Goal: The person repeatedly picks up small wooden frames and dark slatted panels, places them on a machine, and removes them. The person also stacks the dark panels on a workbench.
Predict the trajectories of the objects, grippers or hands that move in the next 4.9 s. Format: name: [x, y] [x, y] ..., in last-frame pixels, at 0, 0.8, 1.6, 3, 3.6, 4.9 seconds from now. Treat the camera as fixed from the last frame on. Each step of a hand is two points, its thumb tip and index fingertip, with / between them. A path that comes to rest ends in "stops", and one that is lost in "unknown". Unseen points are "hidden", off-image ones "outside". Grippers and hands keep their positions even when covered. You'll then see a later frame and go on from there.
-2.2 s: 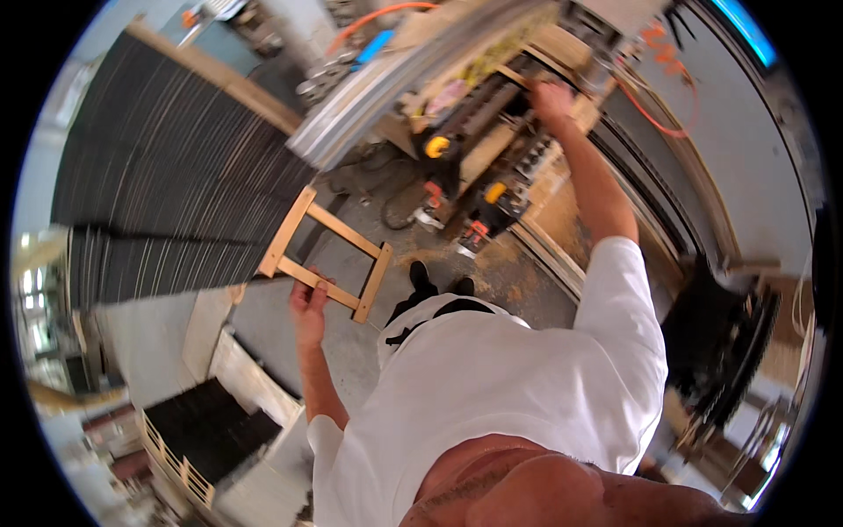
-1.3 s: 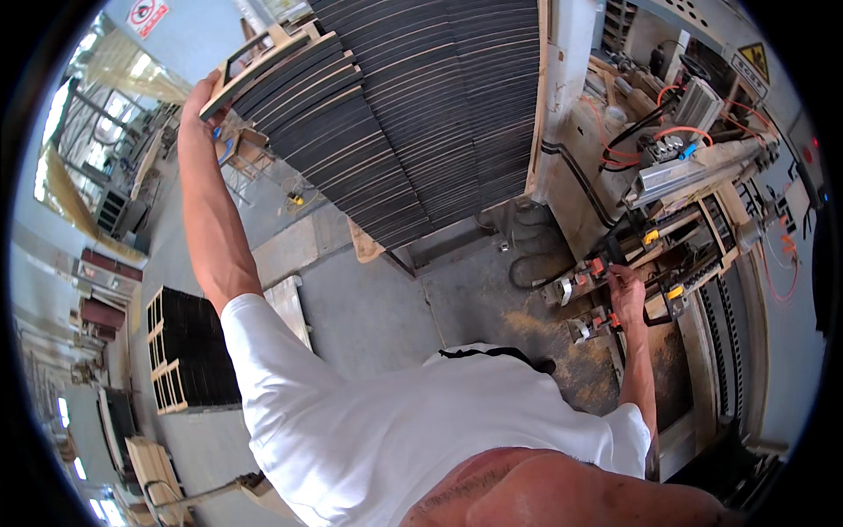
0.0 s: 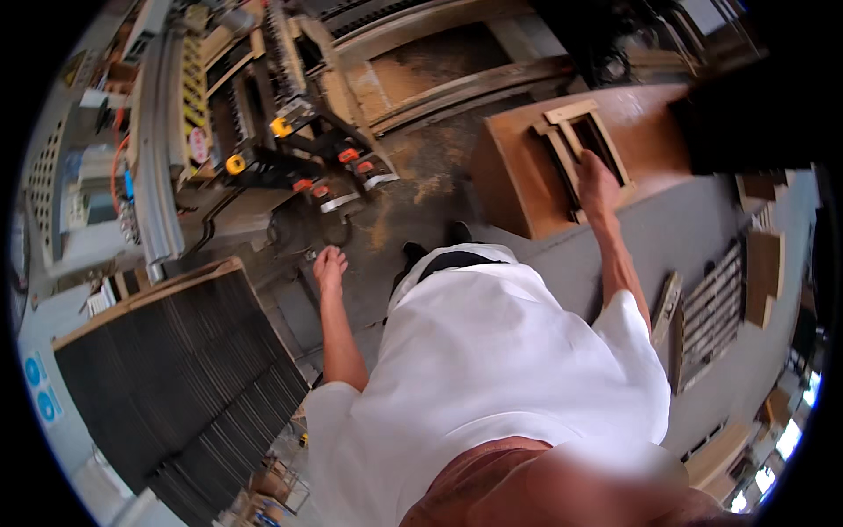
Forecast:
small wooden frame with black edges: [229, 57] [232, 67] [263, 197] [259, 293] outside hidden
small wooden frame with black edges: [587, 155] [393, 52] [232, 79] [226, 72] [229, 66] [229, 66]
left hand: [333, 248]/[333, 245] [220, 82]/[235, 85] [285, 224]/[282, 214] [295, 305]/[285, 305] outside [319, 427]/[319, 433]
right hand: [579, 165]/[585, 158] [407, 90]/[401, 71] [243, 97]/[233, 97] [240, 81]/[234, 78] [187, 193]/[182, 189] [487, 121]/[488, 104]

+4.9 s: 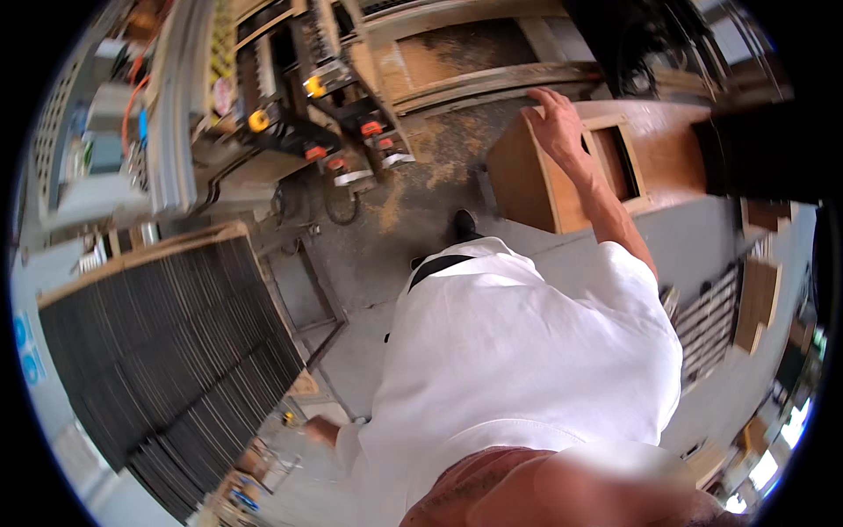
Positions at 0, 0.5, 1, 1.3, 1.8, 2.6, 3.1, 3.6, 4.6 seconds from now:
small wooden frame with black edges: [263, 16] [263, 16] [263, 16] [266, 24] [293, 136] [319, 197] [322, 204] [244, 286] [150, 486]
small wooden frame with black edges: [607, 165] [607, 162] [580, 97] [405, 16] [259, 36] [259, 24] stops
left hand: [311, 402]/[310, 408] [340, 204]/[342, 200] [260, 42]/[272, 48] [257, 35]/[267, 36] [301, 166]/[300, 154] [327, 208]/[327, 206] [332, 213]/[331, 212] [270, 308]/[260, 306] [160, 508]/[160, 494]
right hand: [530, 110]/[533, 94] [595, 178]/[602, 165] [580, 128]/[583, 112] [446, 60]/[433, 44] [282, 49]/[268, 51] [277, 31]/[265, 35] [275, 30]/[264, 35] [277, 21]/[272, 17] [326, 203]/[321, 198]

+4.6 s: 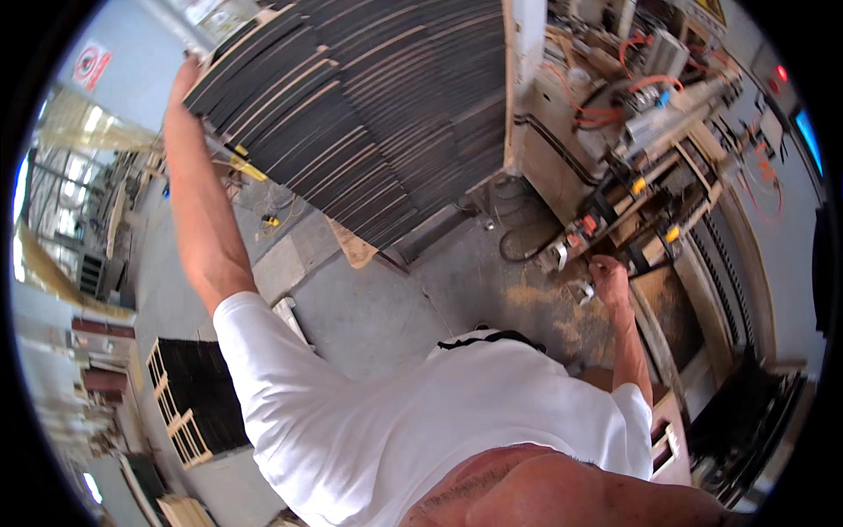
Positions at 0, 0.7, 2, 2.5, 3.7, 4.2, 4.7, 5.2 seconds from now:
small wooden frame with black edges: [698, 161] [698, 161] [697, 178] [638, 235] [564, 259] [543, 226] [186, 92] [243, 37]
small wooden frame with black edges: hidden [657, 468] [749, 256] [702, 175] [702, 162] [699, 162] [705, 170] [705, 170]
left hand: [202, 59]/[221, 62] [476, 321]/[470, 322] [692, 174]/[690, 177] [623, 246]/[626, 241] [561, 267]/[553, 262] [522, 228]/[520, 224] [127, 110]/[147, 102] [204, 48]/[225, 54]
right hand: [598, 267]/[599, 260] [638, 456]/[647, 460] [727, 289]/[734, 278] [691, 195]/[689, 183] [698, 183]/[694, 171] [702, 182]/[699, 173] [668, 168]/[668, 161] [627, 254]/[628, 247]

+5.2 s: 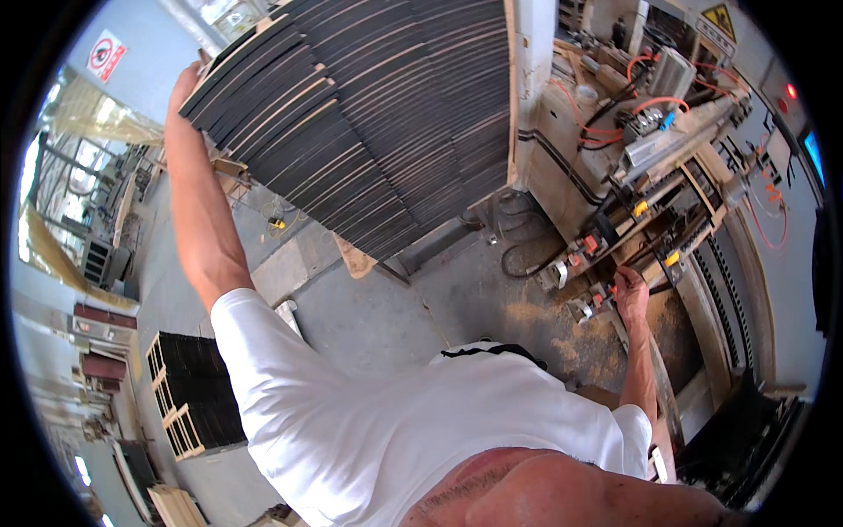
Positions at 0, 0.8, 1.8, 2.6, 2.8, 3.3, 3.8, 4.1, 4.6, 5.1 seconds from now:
small wooden frame with black edges: [701, 188] [701, 188] [701, 188] [650, 247] [630, 257] [586, 273] [566, 282] [561, 277] [448, 197] [193, 70]
small wooden frame with black edges: hidden [636, 483] [734, 390] [693, 197] [693, 192] [695, 182] [693, 181] [692, 180] [708, 180] [696, 198]
left hand: [198, 60]/[219, 66] [470, 321]/[471, 326] [684, 194]/[673, 199] [627, 255]/[632, 253] [608, 270]/[611, 265] [571, 283]/[570, 279] [558, 293]/[551, 288] [551, 292]/[543, 286] [407, 248]/[393, 222] [154, 89]/[165, 88]
right hand: [619, 274]/[620, 268] [628, 471]/[640, 474] [713, 409]/[724, 402] [692, 220]/[689, 205] [691, 215]/[688, 199] [698, 205]/[693, 190] [697, 202]/[692, 192] [698, 201]/[694, 190] [706, 180]/[705, 172] [567, 284]/[566, 277]

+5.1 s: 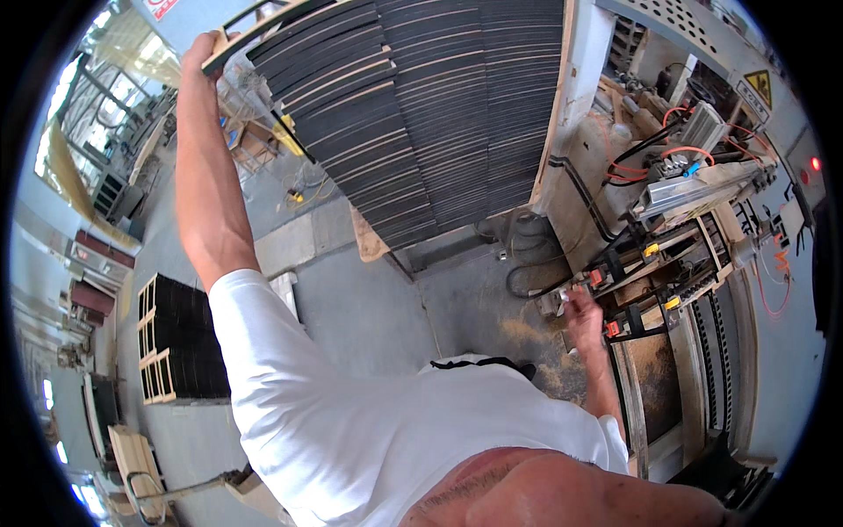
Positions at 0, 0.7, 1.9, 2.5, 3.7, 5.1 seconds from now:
tall stack of black-edged wooden frames: [345, 132] [345, 132] [345, 132] [378, 140] [381, 162] [382, 113]
left hand: [221, 31]/[233, 33] [274, 12]/[285, 18] [326, 241]/[340, 255] [388, 179]/[398, 195] [402, 179]/[410, 200] [394, 167]/[404, 185]
right hand: [570, 306]/[569, 299] [540, 361]/[542, 356] [454, 244]/[450, 257] [458, 242]/[460, 243] [444, 262]/[450, 263] [438, 243]/[443, 244]

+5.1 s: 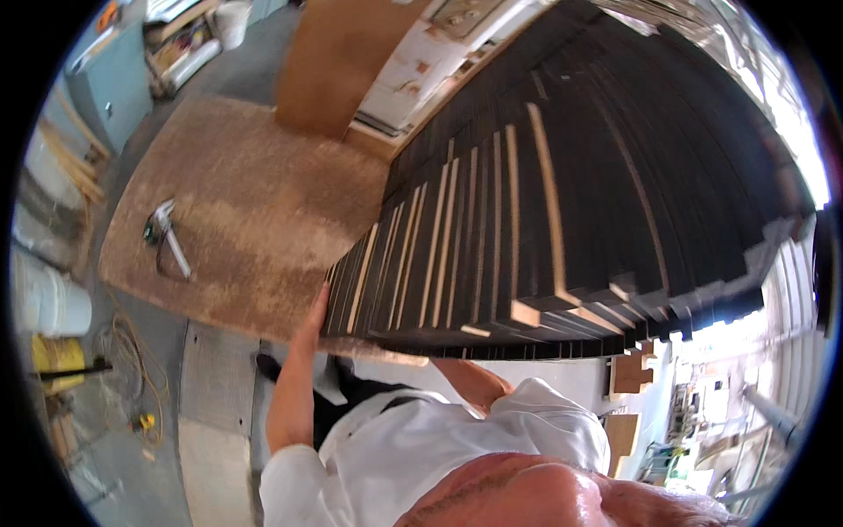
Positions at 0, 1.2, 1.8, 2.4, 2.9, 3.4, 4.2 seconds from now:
tall stack of black-edged wooden frames: [527, 244] [346, 200] [301, 145] [183, 167] [183, 167] [183, 167] [270, 194]
left hand: [324, 283]/[336, 288] [211, 245]/[233, 258] [181, 262]/[198, 261] [145, 316]/[160, 309] [316, 304]/[320, 309] [309, 332]/[307, 336] [199, 300]/[191, 289]
right hand: [455, 294]/[432, 291] [350, 272]/[330, 278] [315, 261]/[299, 270] [319, 283]/[316, 291] [471, 268]/[474, 283] [457, 268]/[454, 278] [279, 314]/[278, 295]

